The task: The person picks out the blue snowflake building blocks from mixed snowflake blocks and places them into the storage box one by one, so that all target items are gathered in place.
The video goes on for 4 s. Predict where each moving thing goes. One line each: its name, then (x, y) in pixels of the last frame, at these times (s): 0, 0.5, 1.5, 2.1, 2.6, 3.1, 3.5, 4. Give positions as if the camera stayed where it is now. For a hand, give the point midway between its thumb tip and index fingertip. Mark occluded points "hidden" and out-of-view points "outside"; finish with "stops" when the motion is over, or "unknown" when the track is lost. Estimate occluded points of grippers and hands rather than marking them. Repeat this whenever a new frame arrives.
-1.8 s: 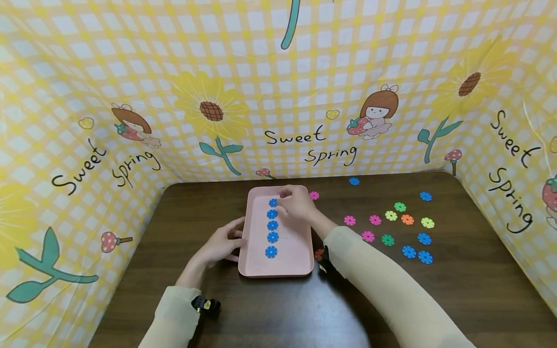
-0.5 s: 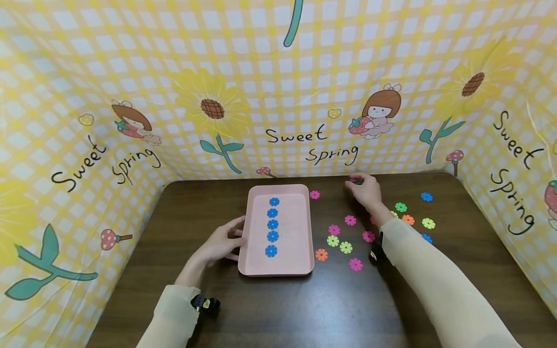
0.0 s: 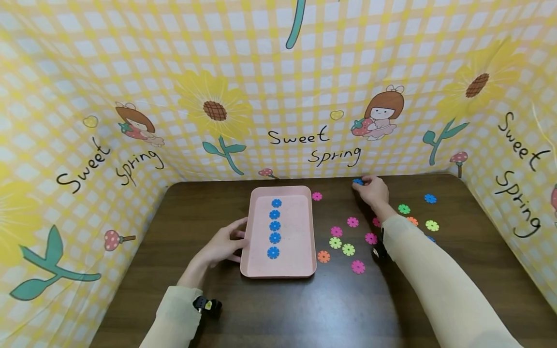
blue snowflake block: (358, 182) (358, 181) (356, 183) (348, 187) (329, 197) (304, 227) (296, 246) (296, 252)
right hand: (347, 181) (348, 182) (347, 184) (339, 186) (320, 196) (295, 225) (288, 244) (287, 248)

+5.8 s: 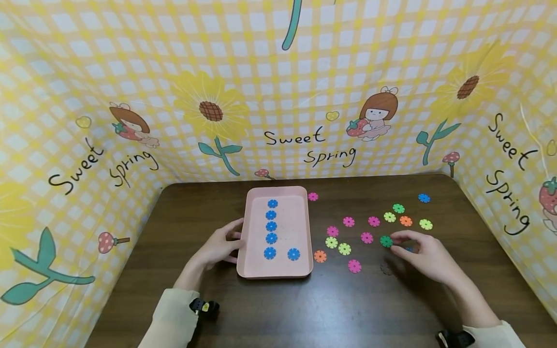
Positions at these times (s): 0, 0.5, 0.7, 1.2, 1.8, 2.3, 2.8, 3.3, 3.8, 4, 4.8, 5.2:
blue snowflake block: (407, 253) (407, 253) (407, 252) (408, 252) (408, 251) (406, 251) (403, 248) (381, 238) (341, 234) (326, 232) (296, 236) (292, 238)
right hand: (379, 242) (397, 249) (394, 250) (391, 252) (394, 253) (392, 250) (387, 245) (366, 237) (327, 234) (315, 232) (285, 234) (284, 239)

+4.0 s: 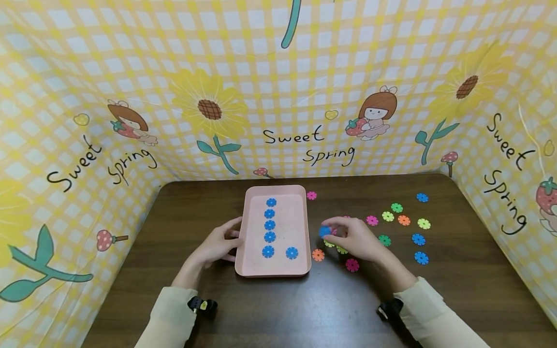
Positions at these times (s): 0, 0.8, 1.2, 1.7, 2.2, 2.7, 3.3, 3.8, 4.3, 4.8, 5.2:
blue snowflake block: (325, 231) (294, 235) (290, 237) stops
right hand: (313, 231) (283, 233) (282, 237) (285, 238) (296, 238) (325, 239) (377, 236) (405, 235) stops

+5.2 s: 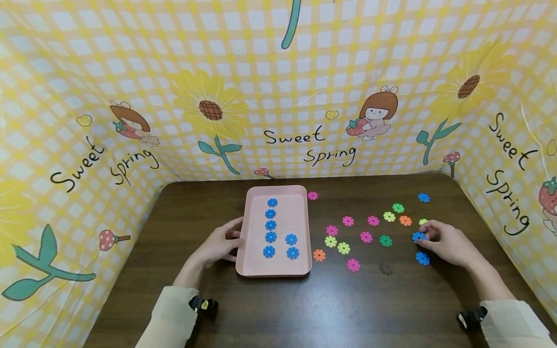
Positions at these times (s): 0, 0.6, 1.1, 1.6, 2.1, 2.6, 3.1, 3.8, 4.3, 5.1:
blue snowflake block: (419, 237) (408, 235) (387, 230) (354, 223) (317, 221) (297, 220) (292, 224) stops
right hand: (405, 235) (396, 232) (375, 227) (342, 222) (306, 220) (286, 218) (281, 223) (284, 221) (297, 219) (348, 227)

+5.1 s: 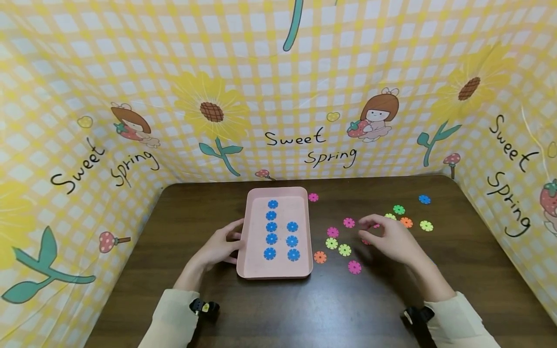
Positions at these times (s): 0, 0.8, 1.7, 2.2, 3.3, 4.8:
blue snowflake block: (424, 261) (424, 261) (424, 259) (424, 258) (390, 244) (294, 212)
right hand: (349, 229) (406, 248) (409, 258) (408, 258) (375, 240) (284, 210)

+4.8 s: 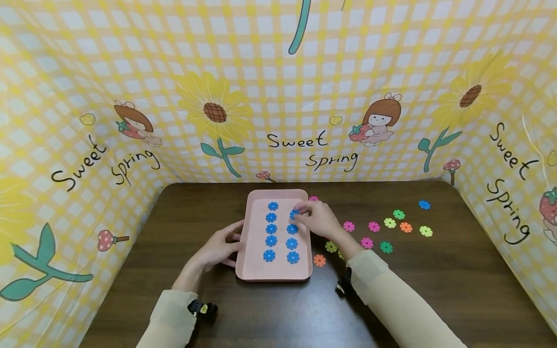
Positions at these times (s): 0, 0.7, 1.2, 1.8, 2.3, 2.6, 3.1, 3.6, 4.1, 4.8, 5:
right hand: (284, 212) (283, 215) (284, 212) (293, 207) (325, 200) (352, 194) (395, 195) (415, 202) stops

